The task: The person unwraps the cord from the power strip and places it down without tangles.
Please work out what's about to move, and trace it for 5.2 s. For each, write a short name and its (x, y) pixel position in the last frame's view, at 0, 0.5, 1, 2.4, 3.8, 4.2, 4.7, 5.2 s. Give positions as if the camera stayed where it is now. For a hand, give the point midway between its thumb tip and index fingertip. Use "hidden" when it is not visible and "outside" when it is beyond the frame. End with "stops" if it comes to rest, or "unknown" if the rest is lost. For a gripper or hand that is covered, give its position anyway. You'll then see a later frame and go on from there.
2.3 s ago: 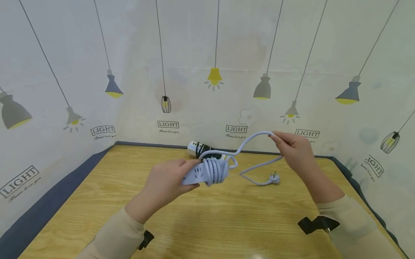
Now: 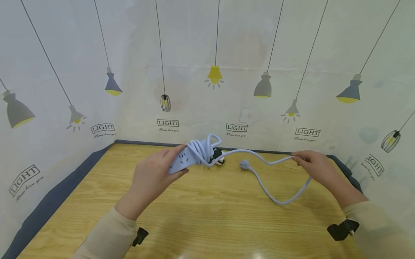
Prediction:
light blue power strip with cord: (186, 158) (183, 158) (184, 158) (202, 166) (200, 168) (199, 169) (198, 174) (199, 179)
left hand: (188, 158) (184, 158) (186, 159) (206, 164) (204, 163) (206, 163) (206, 169) (210, 176)
right hand: (287, 155) (280, 159) (273, 159) (224, 160) (218, 160) (216, 159) (218, 155) (221, 150)

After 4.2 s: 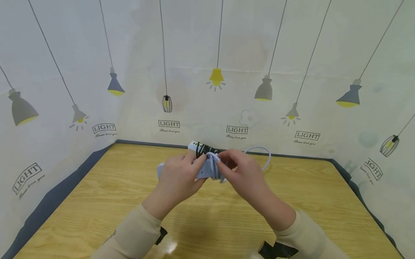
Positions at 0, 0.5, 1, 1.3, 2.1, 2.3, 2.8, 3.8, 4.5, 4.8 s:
light blue power strip with cord: (200, 170) (199, 174) (200, 179) (201, 180) (196, 173) (194, 172) (192, 174) (192, 181) (190, 176) (185, 173)
left hand: (207, 164) (207, 169) (211, 177) (213, 178) (205, 169) (203, 169) (200, 171) (206, 175) (204, 171) (199, 167)
right hand: (217, 160) (219, 156) (222, 151) (225, 152) (237, 160) (239, 164) (247, 160) (256, 138) (268, 143) (269, 150)

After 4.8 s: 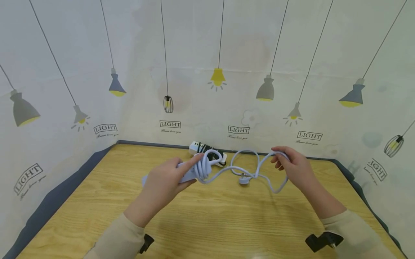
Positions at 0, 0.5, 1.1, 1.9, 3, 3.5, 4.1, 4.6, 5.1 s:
light blue power strip with cord: (186, 173) (183, 171) (181, 168) (187, 168) (190, 167) (190, 168) (191, 177) (191, 180) (189, 177)
left hand: (201, 168) (198, 166) (195, 162) (202, 161) (204, 158) (200, 163) (201, 174) (202, 177) (200, 173)
right hand: (271, 150) (264, 167) (251, 175) (221, 185) (205, 175) (211, 174) (224, 165) (231, 159) (231, 166)

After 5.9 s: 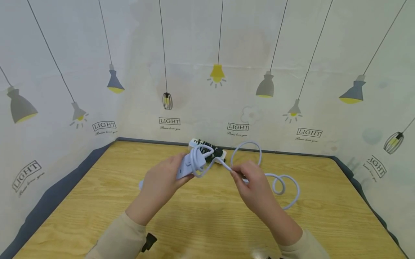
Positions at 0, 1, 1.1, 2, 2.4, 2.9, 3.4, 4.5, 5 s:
light blue power strip with cord: (181, 169) (185, 175) (185, 175) (188, 182) (186, 182) (183, 178) (178, 175) (169, 171) (171, 171)
left hand: (191, 165) (198, 170) (198, 171) (205, 175) (205, 177) (200, 173) (195, 168) (186, 162) (188, 163)
right hand: (231, 171) (236, 166) (237, 164) (248, 141) (255, 136) (265, 139) (276, 145) (252, 170) (236, 169)

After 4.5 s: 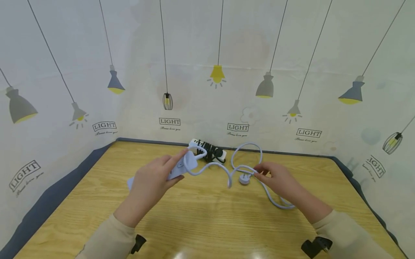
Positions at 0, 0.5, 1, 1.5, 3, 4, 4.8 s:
light blue power strip with cord: (170, 171) (172, 172) (180, 172) (182, 174) (177, 178) (171, 174) (174, 181)
left hand: (187, 163) (188, 163) (196, 165) (200, 167) (196, 172) (190, 168) (188, 178)
right hand: (252, 171) (236, 169) (208, 172) (205, 175) (241, 157) (234, 175) (240, 189)

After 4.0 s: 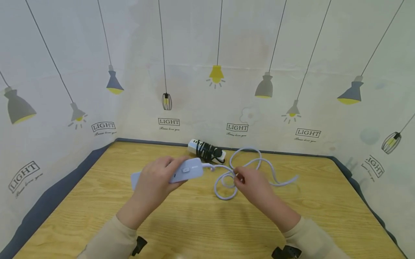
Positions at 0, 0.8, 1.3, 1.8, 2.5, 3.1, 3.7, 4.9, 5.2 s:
light blue power strip with cord: (171, 174) (173, 181) (183, 186) (185, 188) (188, 191) (190, 190) (192, 184) (205, 186) (209, 187)
left hand: (189, 168) (187, 179) (195, 186) (197, 189) (198, 191) (178, 182) (177, 176) (189, 180) (193, 182)
right hand: (233, 175) (239, 189) (245, 192) (244, 190) (231, 189) (233, 191) (237, 193) (229, 191) (224, 194)

